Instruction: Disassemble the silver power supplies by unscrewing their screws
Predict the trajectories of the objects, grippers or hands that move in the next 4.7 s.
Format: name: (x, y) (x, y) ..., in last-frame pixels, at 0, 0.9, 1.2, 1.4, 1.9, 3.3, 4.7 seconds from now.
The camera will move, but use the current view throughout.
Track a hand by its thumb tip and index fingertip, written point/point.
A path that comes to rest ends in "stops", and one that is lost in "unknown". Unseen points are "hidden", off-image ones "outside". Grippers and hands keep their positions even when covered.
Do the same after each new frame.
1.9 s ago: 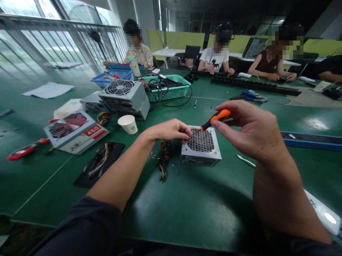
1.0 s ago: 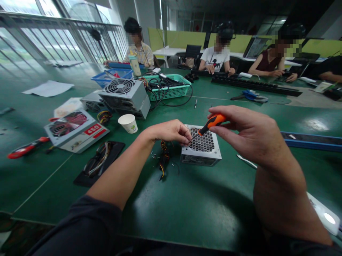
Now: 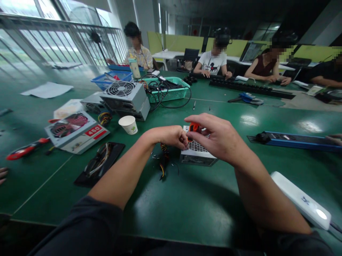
right hand: (191, 134)/(184, 121) (193, 132)/(183, 118) (191, 132)/(184, 122) (191, 135)/(181, 127) (189, 133)/(185, 125) (191, 135)/(185, 127) (188, 134)/(184, 124)

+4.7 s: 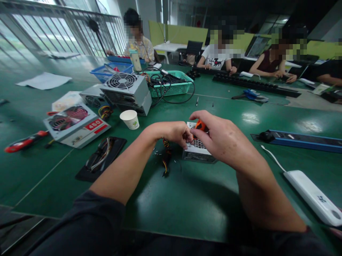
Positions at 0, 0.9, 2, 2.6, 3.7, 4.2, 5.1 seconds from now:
orange and black screwdriver: (199, 127) (201, 126) (201, 125) (200, 126) (223, 115) (217, 123) (227, 120)
left hand: (186, 149)/(189, 146) (185, 149)/(190, 146) (185, 149)/(190, 145) (185, 149)/(191, 144) (188, 155)/(191, 144) (188, 157)/(187, 142) (196, 164)/(197, 132)
right hand: (195, 130)/(190, 119) (194, 130)/(193, 113) (192, 130)/(199, 128) (192, 131)/(194, 124) (223, 118)/(217, 116) (211, 130)/(213, 126) (221, 122)/(224, 126)

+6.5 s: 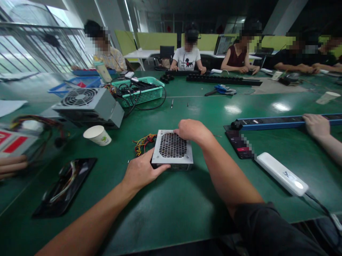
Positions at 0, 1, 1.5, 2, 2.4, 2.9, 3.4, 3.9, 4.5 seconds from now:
orange and black screwdriver: hidden (190, 121) (193, 123) (194, 123) (193, 121) (187, 126) (190, 117) (191, 115) (193, 109)
left hand: (167, 164)/(161, 148) (169, 171)/(160, 148) (171, 177)/(153, 168) (173, 179)/(153, 169) (173, 175)/(157, 164) (167, 170)/(155, 164) (123, 157)/(127, 157) (127, 161)/(132, 163) (125, 143)/(128, 142)
right hand: (175, 131)/(180, 130) (188, 125)/(191, 133) (190, 125)/(195, 134) (189, 126)/(196, 135) (188, 126)/(193, 135) (182, 131)/(188, 137) (175, 119)/(182, 121) (177, 119)/(182, 119) (185, 110)/(187, 115)

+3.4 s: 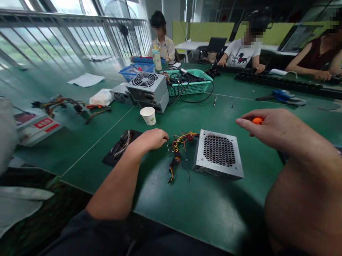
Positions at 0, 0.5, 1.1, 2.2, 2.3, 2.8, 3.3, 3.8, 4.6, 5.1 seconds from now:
orange and black screwdriver: (258, 122) (259, 120) (268, 113) (265, 123) (263, 124) (271, 97) (238, 136) (254, 142) (250, 162) (282, 132)
silver power supply with honeycomb grille: (219, 154) (219, 154) (219, 154) (219, 154) (219, 154) (219, 154) (222, 154) (222, 152) (212, 146) (211, 145)
left hand: (166, 140)/(168, 141) (167, 145)/(170, 148) (171, 129)/(172, 129) (226, 130)/(220, 134) (226, 131)/(220, 135) (227, 133)/(220, 136) (219, 171)/(216, 169) (205, 152)/(204, 153) (195, 130)/(194, 131) (228, 148)/(230, 147)
right hand: (237, 120)/(240, 123) (240, 120)/(241, 121) (257, 112)/(253, 118) (245, 110)/(253, 118) (242, 111)/(252, 118) (249, 98)/(250, 95) (227, 136)/(230, 140) (241, 145)/(251, 153) (243, 174)/(241, 173) (263, 124)/(260, 130)

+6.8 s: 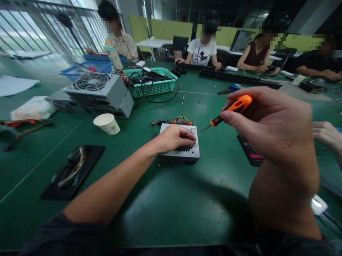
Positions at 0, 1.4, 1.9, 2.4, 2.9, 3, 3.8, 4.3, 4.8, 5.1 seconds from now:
orange and black screwdriver: (227, 113) (207, 126) (202, 129) (200, 132) (200, 135) (200, 136) (203, 137) (203, 135) (204, 136) (204, 140)
left hand: (195, 144)/(196, 142) (195, 147)/(197, 149) (193, 152)/(195, 155) (191, 151)/(194, 155) (192, 151)/(195, 153) stops
right hand: (221, 115)/(225, 99) (207, 128)/(202, 112) (200, 132)/(195, 117) (198, 136)/(191, 121) (199, 140)/(187, 122) (199, 139)/(188, 121) (197, 142)/(187, 115) (199, 140)/(191, 117) (198, 139)/(191, 122) (200, 145)/(189, 122)

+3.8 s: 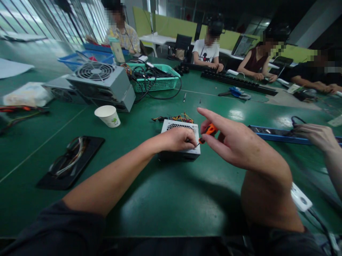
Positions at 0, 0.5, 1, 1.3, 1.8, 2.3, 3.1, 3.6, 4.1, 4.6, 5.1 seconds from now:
right hand: (202, 137)/(195, 111) (203, 136)/(197, 113) (203, 134)/(197, 119) (205, 140)/(195, 118) (207, 139)/(199, 120) (208, 135)/(202, 117) (204, 133)/(202, 125) (206, 138)/(196, 128) (206, 136)/(200, 121) (205, 137)/(199, 128) (205, 138)/(199, 131)

